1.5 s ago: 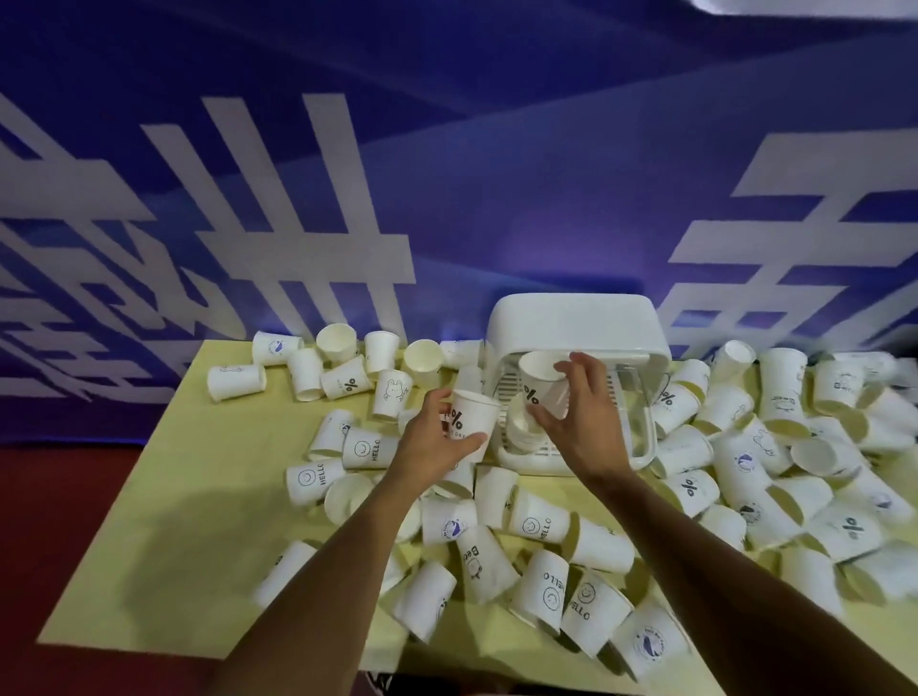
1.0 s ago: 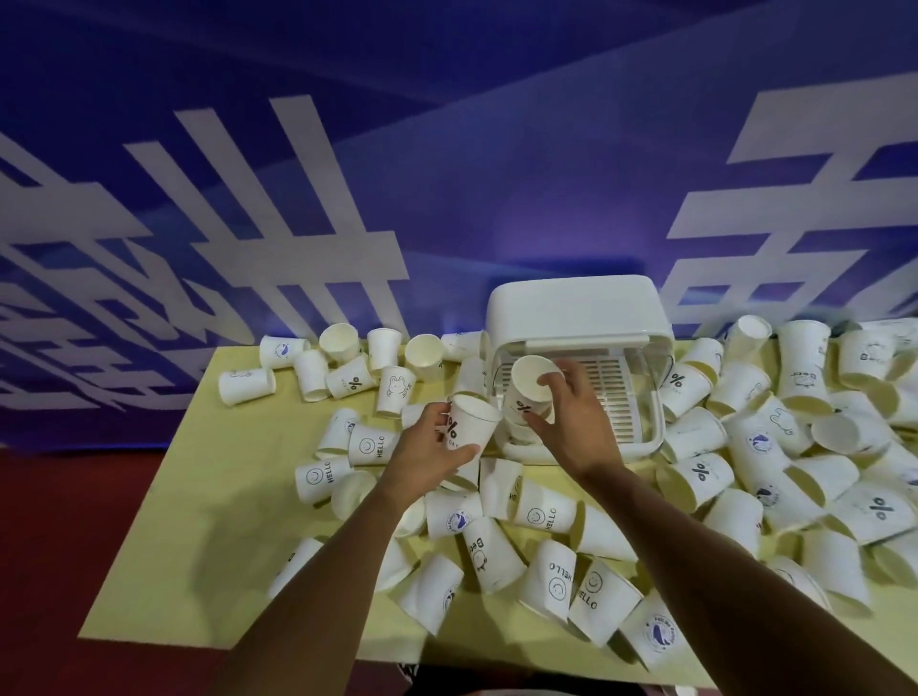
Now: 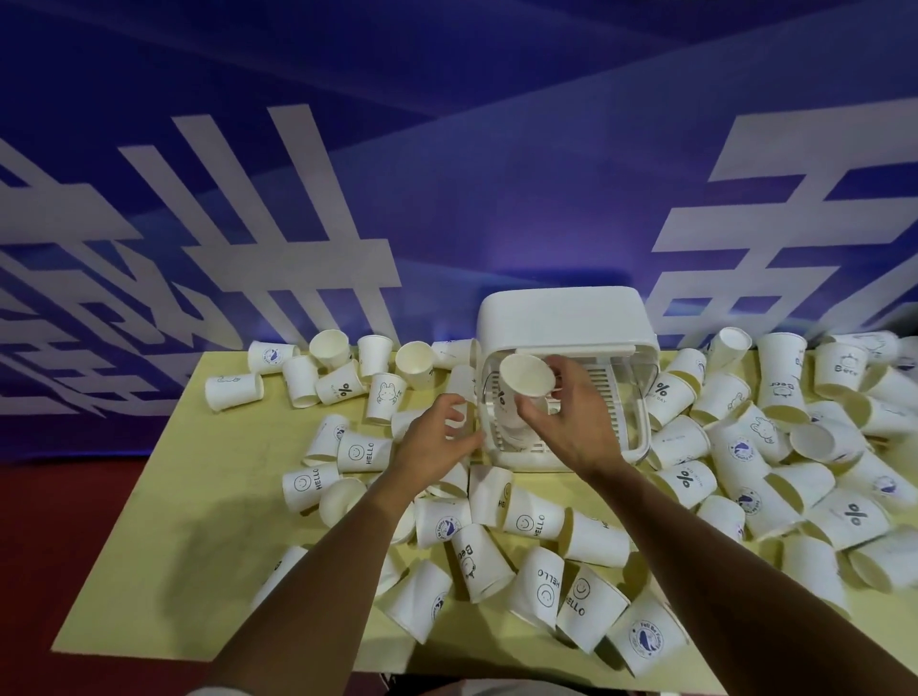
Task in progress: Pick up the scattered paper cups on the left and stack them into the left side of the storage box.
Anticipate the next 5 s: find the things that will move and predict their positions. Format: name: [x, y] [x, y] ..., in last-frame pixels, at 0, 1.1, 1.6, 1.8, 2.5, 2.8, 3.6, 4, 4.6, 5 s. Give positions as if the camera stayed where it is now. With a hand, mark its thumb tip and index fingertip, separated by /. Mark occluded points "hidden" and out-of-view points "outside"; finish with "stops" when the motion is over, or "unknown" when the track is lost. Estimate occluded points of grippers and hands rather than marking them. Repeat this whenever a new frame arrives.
paper cup with percent sign: [524, 387] [522, 410] [522, 410] [522, 410] [522, 410] hidden hidden hidden hidden hidden
paper cup with blue logo: [280, 574] [280, 574] [280, 574] [276, 578] [303, 495] [382, 440] [449, 432] [491, 411] [523, 403] hidden
white paper cup: [343, 502] [343, 502] [343, 502] [342, 504] [357, 428] [473, 371] [519, 410] hidden hidden hidden
left hand: [486, 431]/[465, 399] [371, 490]/[358, 466] [285, 562]/[263, 539] [289, 570]/[271, 549] [309, 480]/[293, 476] [375, 422]/[373, 420] [446, 445]/[431, 434] [479, 430]/[475, 412] [479, 430]/[475, 434] [472, 432]/[471, 437]
right hand: [516, 397]/[540, 362] [439, 468]/[430, 433] [333, 521]/[329, 471] [330, 531]/[332, 468] [340, 448]/[363, 387] [448, 383]/[489, 337] [510, 412]/[523, 392] [493, 402]/[518, 373] [519, 428]/[543, 378] [509, 420]/[538, 378]

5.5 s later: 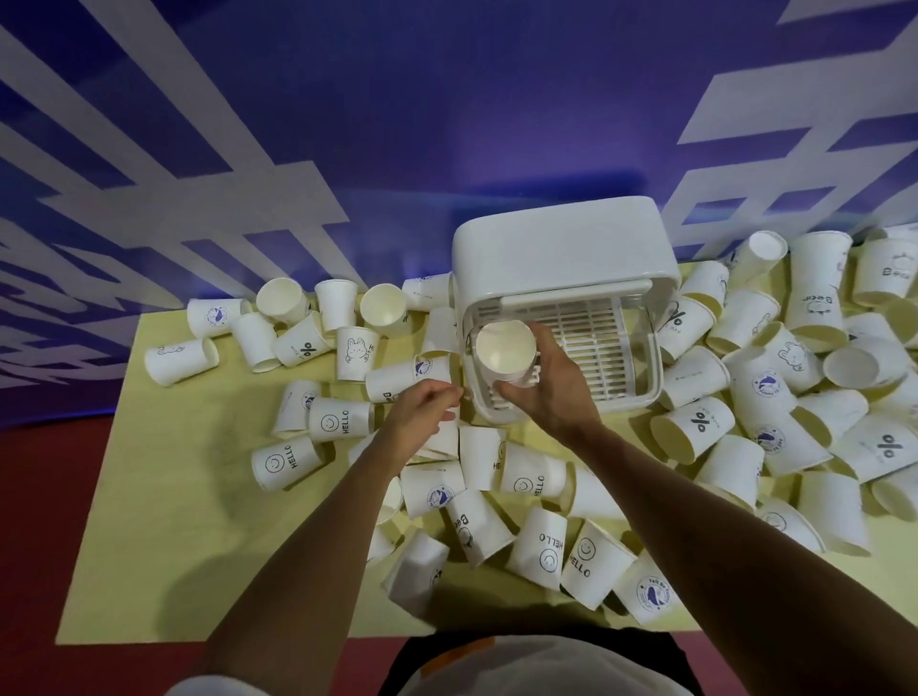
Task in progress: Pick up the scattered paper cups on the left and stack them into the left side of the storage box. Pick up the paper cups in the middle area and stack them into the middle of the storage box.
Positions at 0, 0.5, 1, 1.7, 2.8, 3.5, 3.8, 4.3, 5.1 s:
stack of nested paper cups: [505, 359] [506, 325] stops
paper cup with animal drawing: [181, 360] [181, 360] [181, 360] [181, 360] [192, 360] [228, 358] [278, 380] [411, 394] [437, 386]
paper cup with percent sign: [257, 342] [257, 342] [257, 342] [257, 342] [246, 343] [278, 339] [339, 366] [499, 372] [507, 378]
left hand: [457, 388]/[459, 393] [445, 377]/[449, 383] [413, 390]/[417, 392] [215, 460]/[227, 463] [170, 348]/[165, 373] [207, 356]/[202, 355] [264, 382]/[262, 378] [426, 409]/[399, 383] [452, 401]/[435, 372]
right hand: [495, 386]/[520, 332] [489, 337]/[518, 337] [501, 380]/[506, 368] [283, 400]/[294, 374] [230, 346]/[245, 317] [248, 351]/[292, 304] [315, 380]/[352, 331] [501, 404]/[517, 353] [502, 407]/[521, 353]

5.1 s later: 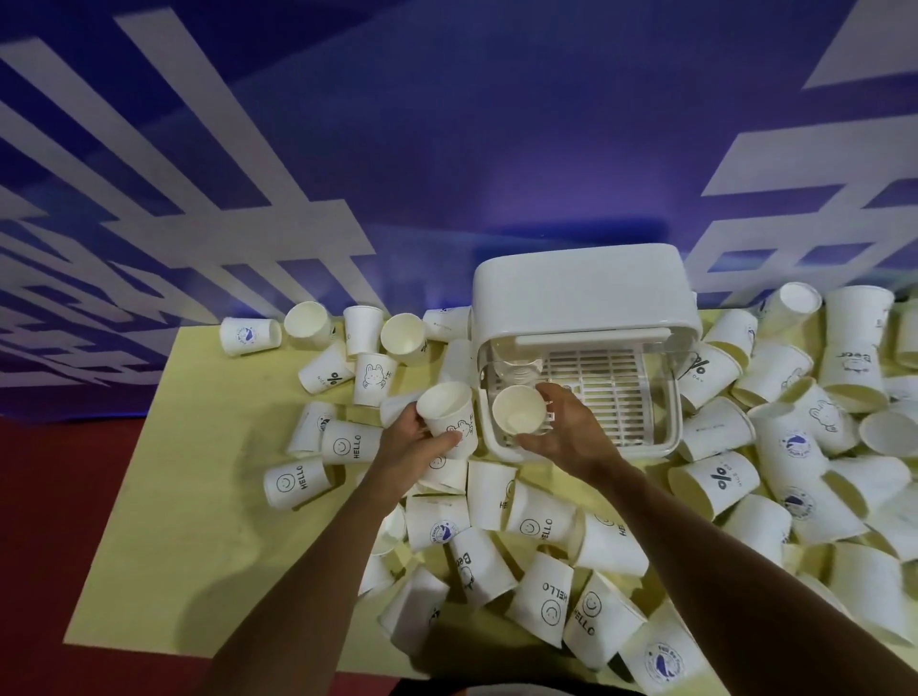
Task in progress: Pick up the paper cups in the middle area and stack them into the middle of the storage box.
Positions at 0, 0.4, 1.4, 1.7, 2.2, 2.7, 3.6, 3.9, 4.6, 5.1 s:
paper cup with animal drawing: [449, 418] [482, 415] [527, 416] [530, 411] [530, 411] [530, 411] hidden hidden hidden hidden
white paper cup: [390, 527] [390, 527] [390, 527] [390, 527] [383, 521] [371, 507] [517, 422] [513, 420] [521, 427] hidden
paper cup with blue logo: [374, 574] [374, 574] [374, 574] [374, 574] [369, 563] [354, 552] [413, 473] [417, 470] [467, 439] [541, 397]
left hand: [461, 435]/[446, 405] [493, 438]/[477, 399] [438, 459]/[430, 444] [396, 490]/[386, 471] [344, 550]/[336, 523] [342, 543]/[326, 524] [393, 482]/[380, 466] [400, 504]/[379, 487] [453, 480]/[438, 457] [425, 461]/[419, 455]
right hand: [511, 445]/[535, 391] [494, 419]/[513, 393] [514, 440]/[540, 386] [444, 457]/[456, 412] [374, 553]/[376, 482] [362, 545]/[373, 481] [512, 441]/[536, 395] [514, 445]/[539, 399] [459, 457]/[485, 423] [529, 430]/[552, 378]

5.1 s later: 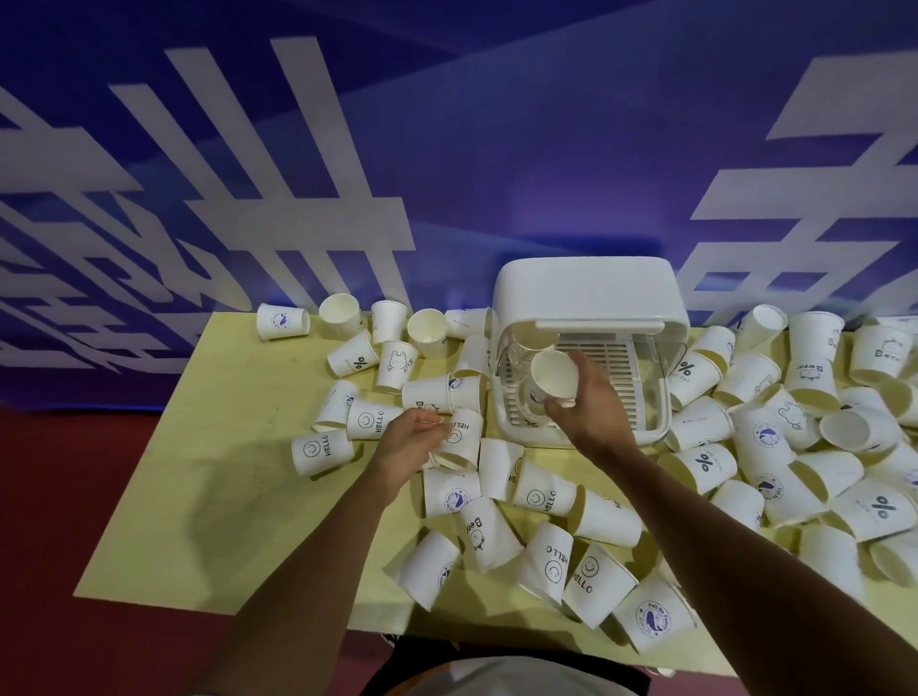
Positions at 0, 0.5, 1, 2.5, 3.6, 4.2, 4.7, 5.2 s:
HELLO smiley paper cup: [323, 452] [323, 452] [322, 448] [409, 420] [480, 421] [546, 370] [545, 384] [544, 383]
HELLO smiley paper cup: [373, 419] [373, 419] [370, 418] [493, 374] [541, 391] hidden hidden hidden
left hand: [450, 425]/[443, 421] [408, 445]/[402, 445] [325, 447]/[327, 474] [418, 419]/[397, 410] [491, 424]/[470, 401] [493, 418]/[481, 403] [470, 426]/[459, 412] [446, 439]/[435, 430]
right hand: [544, 399]/[565, 358] [476, 408]/[475, 377] [386, 428]/[384, 402] [480, 402]/[503, 358] [506, 405]/[520, 393] [537, 383]/[568, 348] [546, 408]/[566, 362] [495, 414]/[502, 378]

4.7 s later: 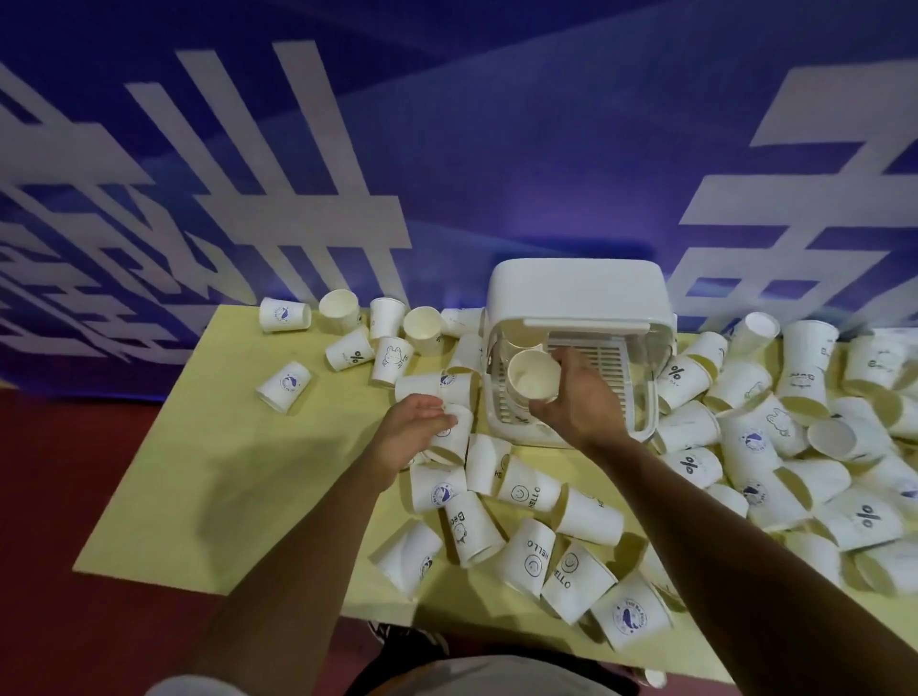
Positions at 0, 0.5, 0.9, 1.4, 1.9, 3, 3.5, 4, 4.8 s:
paper cup with blue logo: [285, 386] [285, 386] [285, 386] [241, 358] [243, 356] [360, 381] [477, 390] [475, 400] [520, 390]
paper cup with blue logo: [284, 316] [284, 316] [284, 316] [284, 316] [274, 324] [402, 331] [536, 361] [534, 373] hidden
left hand: [455, 418]/[446, 405] [431, 431]/[422, 422] [330, 406]/[321, 404] [281, 379]/[251, 384] [273, 371]/[242, 364] [378, 394]/[348, 357] [489, 407]/[456, 373] [482, 419]/[461, 382] [523, 411]/[509, 374]
right hand: [530, 404]/[552, 360] [480, 408]/[489, 373] [379, 386]/[392, 357] [296, 328]/[305, 304] [280, 335]/[285, 312] [398, 363]/[415, 322] [533, 386]/[550, 348] [530, 395]/[549, 350] [511, 398]/[532, 363]

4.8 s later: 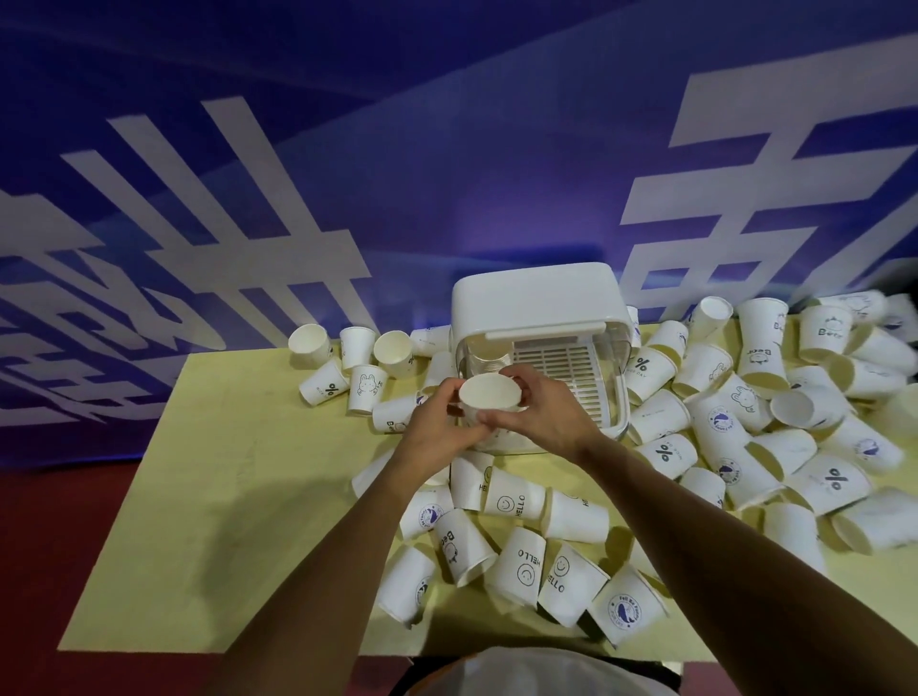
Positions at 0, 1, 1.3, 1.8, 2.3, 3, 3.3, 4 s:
HELLO smiley paper cup: [372, 475] [372, 475] [372, 475] [384, 470] [379, 466] [349, 459] [390, 444] [495, 442]
paper cup with blue logo: [426, 511] [426, 511] [426, 511] [426, 511] [410, 512] [402, 472] [450, 459] [564, 396]
left hand: [494, 423]/[477, 389] [428, 459]/[413, 434] [402, 473]/[389, 449] [392, 484]/[372, 447] [387, 483]/[369, 457] [360, 475]/[330, 457] [403, 459]/[377, 443] [501, 466]/[486, 431]
right hand: [479, 413]/[497, 376] [472, 413]/[470, 379] [443, 449]/[437, 424] [410, 510]/[412, 482] [407, 521]/[401, 488] [398, 493]/[404, 443] [448, 482]/[457, 428] [558, 417]/[575, 377]

